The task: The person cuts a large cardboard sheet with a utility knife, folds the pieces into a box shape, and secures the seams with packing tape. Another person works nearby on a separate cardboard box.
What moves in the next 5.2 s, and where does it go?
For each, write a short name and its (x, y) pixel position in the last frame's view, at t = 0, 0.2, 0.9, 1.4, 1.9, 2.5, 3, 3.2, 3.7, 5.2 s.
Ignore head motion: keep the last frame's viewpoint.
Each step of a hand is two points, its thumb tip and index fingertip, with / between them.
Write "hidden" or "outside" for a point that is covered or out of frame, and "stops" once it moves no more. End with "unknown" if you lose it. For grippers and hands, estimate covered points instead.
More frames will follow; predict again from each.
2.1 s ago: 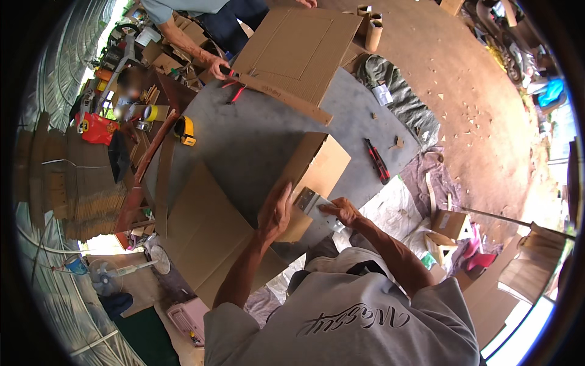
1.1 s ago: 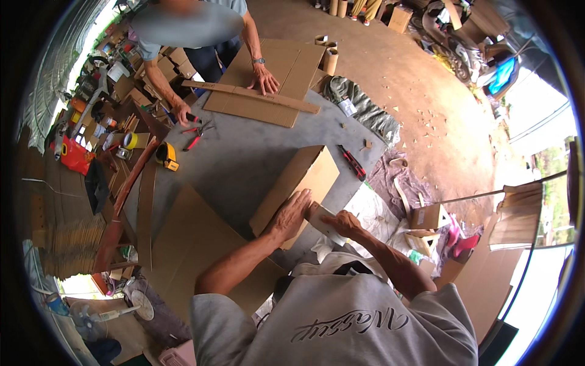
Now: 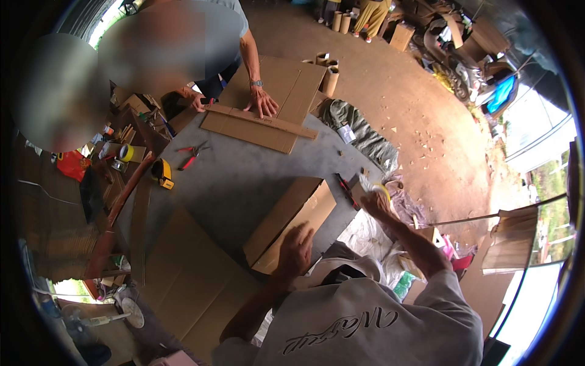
folded triangular cardboard box: (289, 222) (292, 216) (307, 205) (311, 204) (315, 204) (299, 219) (293, 226) stops
white tape dispenser with yellow roll: (369, 192) (362, 163) (361, 159) stops
red and black utility knife: (348, 192) (348, 192) (343, 191) (348, 195) (349, 212) (338, 202) (332, 203) (334, 199) stops
left hand: (314, 243)/(315, 231) (305, 215)/(299, 199) (309, 204)/(301, 195) (314, 211)/(305, 199) (313, 209)/(304, 198) (314, 204)/(307, 201) stops
right hand: (363, 199)/(371, 200) (353, 173)/(359, 171) (347, 204)/(351, 191) (347, 207)/(347, 204) (353, 219)/(348, 223) (341, 213)/(343, 207) (334, 208)/(336, 209) (338, 207)/(336, 212) (341, 209)/(337, 215) (338, 205)/(342, 200)

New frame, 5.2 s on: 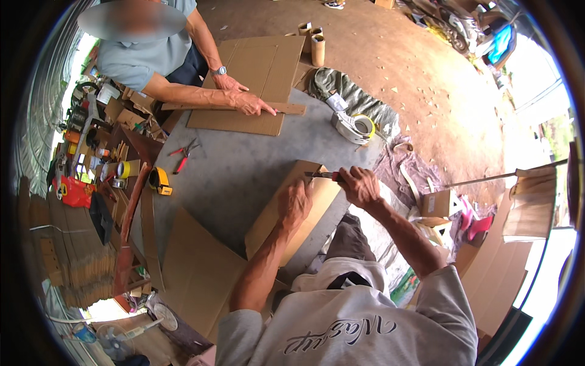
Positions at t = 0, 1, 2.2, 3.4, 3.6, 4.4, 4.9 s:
folded triangular cardboard box: (292, 212) (297, 211) (290, 205) (290, 200) (290, 202) (295, 202) (281, 194)
red and black utility knife: (331, 176) (408, 164) (333, 161) (338, 172) (339, 173) (356, 191) (348, 175)
left hand: (311, 183)/(304, 186) (309, 188)/(301, 187) (258, 226)/(244, 217) (291, 205)/(283, 192) (294, 202)/(285, 189) (267, 225)/(249, 214) (246, 237)/(234, 233)
right hand: (334, 184)/(339, 178) (393, 165)/(397, 166) (330, 174)/(336, 170) (336, 181)/(346, 177) (338, 179)/(346, 176) (346, 192)/(349, 188) (335, 180)/(341, 185)

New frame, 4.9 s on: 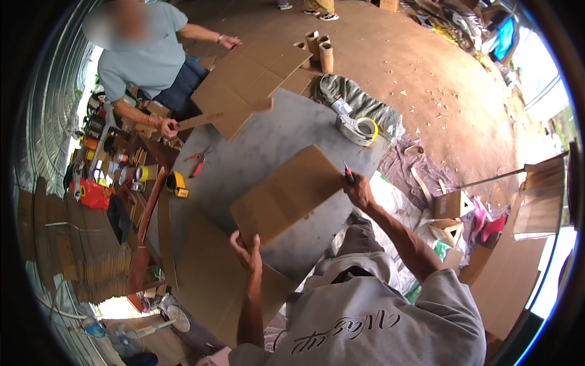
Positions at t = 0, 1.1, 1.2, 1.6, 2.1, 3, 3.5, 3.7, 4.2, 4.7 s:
folded triangular cardboard box: (286, 195) (294, 207) (294, 208) (297, 207) (297, 206) (287, 221) (281, 216) (282, 215) (287, 216) (290, 219)
red and black utility knife: (349, 175) (329, 186) (329, 186) (341, 179) (414, 168) (348, 163) stops
left hand: (254, 236)/(243, 232) (286, 215)/(279, 208) (287, 213)/(281, 205) (287, 214)/(280, 205) (288, 212)/(281, 206) (329, 217)/(320, 223) (252, 232)/(248, 225) (255, 224)/(251, 217) (257, 221)/(255, 219) (257, 221)/(255, 212)
right hand: (338, 180)/(344, 185) (333, 192)/(337, 191) (333, 191)/(337, 189) (339, 186)/(345, 181) (393, 173)/(397, 172) (310, 191)/(306, 187) (280, 186)/(287, 182) (280, 181)/(290, 181) (279, 193)/(279, 182) (266, 193)/(269, 188)

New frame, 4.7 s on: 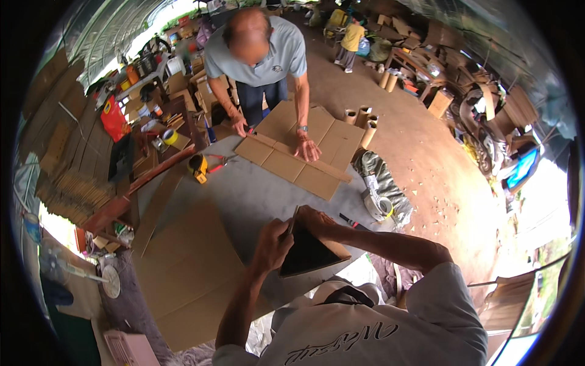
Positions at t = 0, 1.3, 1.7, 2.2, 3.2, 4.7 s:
red and black utility knife: (353, 223) (353, 223) (353, 223) (353, 223) (353, 223) (319, 218)
left hand: (290, 235)/(291, 227) (302, 233)/(303, 216) (307, 222)/(312, 209) (307, 214)/(307, 212) (317, 215)/(308, 221) (300, 220)/(299, 225)
right hand: (297, 218)/(299, 216) (331, 264)/(324, 239) (329, 259)/(322, 238) (328, 259)/(321, 236) (325, 257)/(329, 246) (315, 223)/(308, 230)

